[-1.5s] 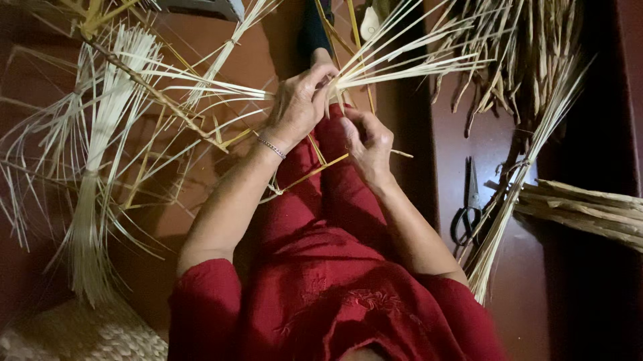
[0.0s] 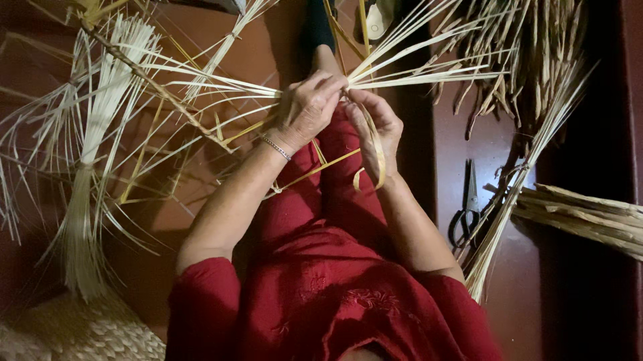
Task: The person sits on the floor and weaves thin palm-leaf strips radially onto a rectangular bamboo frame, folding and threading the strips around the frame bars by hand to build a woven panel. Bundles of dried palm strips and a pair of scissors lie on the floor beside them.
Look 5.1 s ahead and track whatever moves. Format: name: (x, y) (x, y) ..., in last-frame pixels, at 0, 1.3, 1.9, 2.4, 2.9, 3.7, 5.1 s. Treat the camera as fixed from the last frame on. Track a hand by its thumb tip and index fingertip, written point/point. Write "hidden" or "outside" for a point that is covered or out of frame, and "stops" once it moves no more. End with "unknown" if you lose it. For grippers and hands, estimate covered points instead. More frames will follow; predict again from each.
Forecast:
yellow rectangular frame with tied strips: (256, 85) (310, 33) (314, 32) (315, 56) (281, 79) (270, 88) (258, 86)
tan dried binding strip: (378, 148) (403, 93) (449, 80) (436, 98) (438, 102) (418, 145) (425, 130)
left hand: (339, 88)/(346, 80) (366, 60)/(368, 53) (376, 72)/(370, 57) (355, 69)/(358, 70) (357, 90)/(352, 84) (338, 72)/(335, 60) (358, 95)/(344, 76)
right hand: (349, 109)/(353, 94) (365, 69)/(372, 58) (384, 59)/(394, 48) (380, 66)/(389, 59) (371, 80)/(380, 63) (369, 100)/(380, 103) (351, 109)/(348, 105)

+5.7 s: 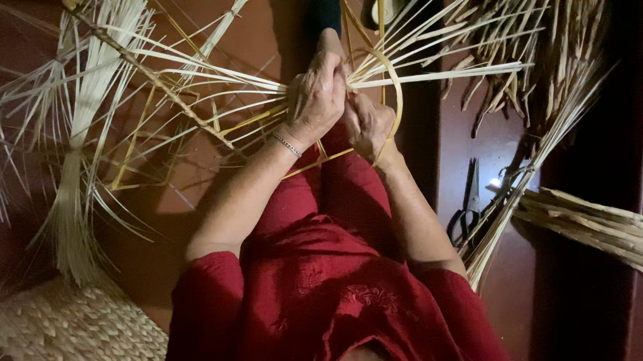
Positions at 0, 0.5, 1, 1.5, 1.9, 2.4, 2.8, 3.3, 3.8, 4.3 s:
yellow rectangular frame with tied strips: (256, 75) (253, 88) (264, 98) (267, 94) (253, 96) (254, 80) (259, 75) (266, 76) (271, 72) (268, 70)
black-handled scissors: (467, 208) (467, 208) (467, 208) (467, 208) (471, 213) (476, 199) (395, 174) (381, 148) (372, 143) (465, 194)
tan dried binding strip: (398, 90) (393, 119) (381, 81) (292, 134) (294, 133) (314, 118) (322, 118) (333, 114) (339, 115) (354, 130)
left hand: (340, 69)/(336, 64) (337, 78)/(335, 72) (320, 82)/(318, 78) (308, 75)/(311, 79) (315, 70)/(316, 71) (331, 56)/(327, 57) (339, 56)/(336, 53) (345, 62)/(340, 57) (348, 59)/(342, 54) (364, 91)/(359, 84)
right hand: (347, 105)/(349, 104) (369, 142)/(372, 145) (455, 235)/(461, 223) (474, 237)/(487, 238) (455, 227)/(471, 219) (456, 210)/(470, 204) (419, 203)/(368, 184) (402, 165)/(348, 151) (383, 150)/(349, 145) (448, 201)/(472, 192)

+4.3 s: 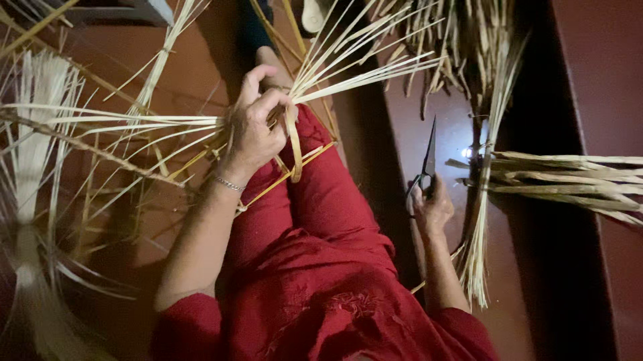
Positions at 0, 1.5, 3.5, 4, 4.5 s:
yellow rectangular frame with tied strips: (196, 110) (65, 149) hidden outside outside
black-handled scissors: (426, 174) (440, 151) stops
tan dried binding strip: (295, 145) (130, 141) hidden (156, 182) (246, 179)
left hand: (295, 107)/(288, 102) (90, 51)/(113, 65) unknown
right hand: (414, 185)/(434, 171) (344, 153)/(344, 148) (307, 156)/(304, 154) (262, 153)/(251, 151) (276, 122)/(267, 120)

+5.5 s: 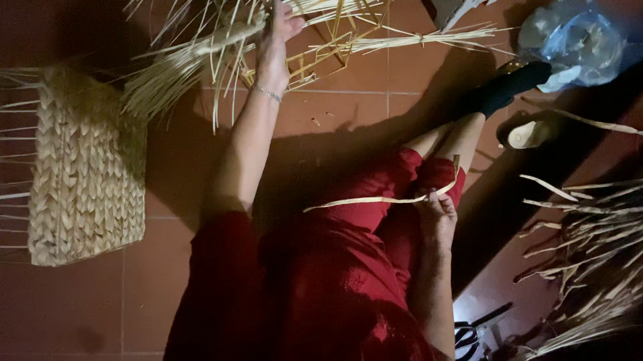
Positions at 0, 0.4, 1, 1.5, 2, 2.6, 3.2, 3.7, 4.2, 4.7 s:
yellow rectangular frame with tied strips: (271, 22) (274, 15) (284, 23) (355, 58) (496, 170) (508, 198) (475, 171) (476, 169) (486, 167) (492, 177)
tan dried binding strip: (394, 201) (391, 202) (387, 202) (376, 174) (341, 154) stops
left hand: outside outside outside (238, 20)/(239, 51) (330, 96)/(345, 120) (385, 124)/(391, 104) (447, 160)/(448, 154) (452, 159)/(448, 161) (451, 179)/(447, 192) (436, 199)/(429, 193)
right hand: (435, 188)/(432, 189) (430, 190)/(429, 188) (423, 194)/(424, 194) (406, 182)/(416, 171) (491, 198)/(500, 188) (504, 254)/(493, 246) (490, 243)/(484, 236) (489, 241)/(484, 235) (508, 246)/(510, 236) (519, 249)/(517, 241)

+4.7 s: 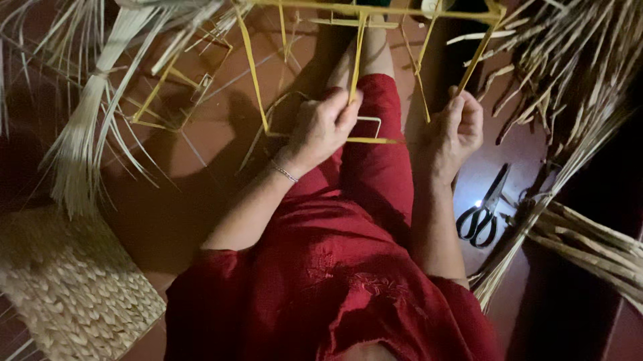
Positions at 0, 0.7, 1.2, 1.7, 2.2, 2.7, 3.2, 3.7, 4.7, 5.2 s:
yellow rectangular frame with tied strips: (362, 45) (352, 43) (346, 36) (362, 24) (339, 72) (330, 93) (349, 76) (366, 65) (404, 38) (409, 12)
left hand: (357, 102)/(348, 101) (372, 142)/(389, 127) (387, 137)/(377, 141) (398, 129)/(403, 111) (382, 156)/(386, 144) (269, 169)/(260, 165) (241, 119)/(264, 135) (248, 82)/(262, 118) (306, 114)/(307, 96) (328, 74)/(333, 86)
right hand: (459, 97)/(455, 91) (464, 84)/(463, 76) (430, 101)/(445, 85) (437, 104)/(442, 96) (443, 112)/(448, 108) (427, 141)/(421, 154) (433, 143)/(418, 150) (438, 138)/(417, 141) (477, 113)/(453, 120) (503, 87)/(475, 101)

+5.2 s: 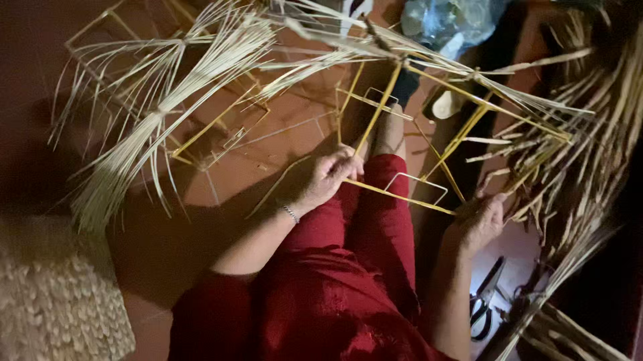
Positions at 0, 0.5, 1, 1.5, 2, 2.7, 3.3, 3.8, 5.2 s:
yellow rectangular frame with tied strips: (427, 125) (433, 119) (427, 124) (415, 125) (392, 117) (385, 121) (352, 99) (384, 119) (401, 152)
left hand: (354, 159)/(357, 169) (354, 174)/(351, 184) (353, 173)/(363, 160) (328, 147)/(339, 146) (308, 130)/(319, 140) (293, 126)/(305, 140) (220, 99)/(251, 113) (243, 105)/(270, 111) (357, 209)/(361, 206)
right hand: (503, 197)/(478, 204) (508, 193)/(483, 201) (499, 194)/(479, 196) (471, 198)/(464, 192) (454, 191)/(452, 178) (463, 180)/(449, 172) (489, 181)/(484, 168) (552, 200)/(538, 200) (525, 254)/(507, 242)

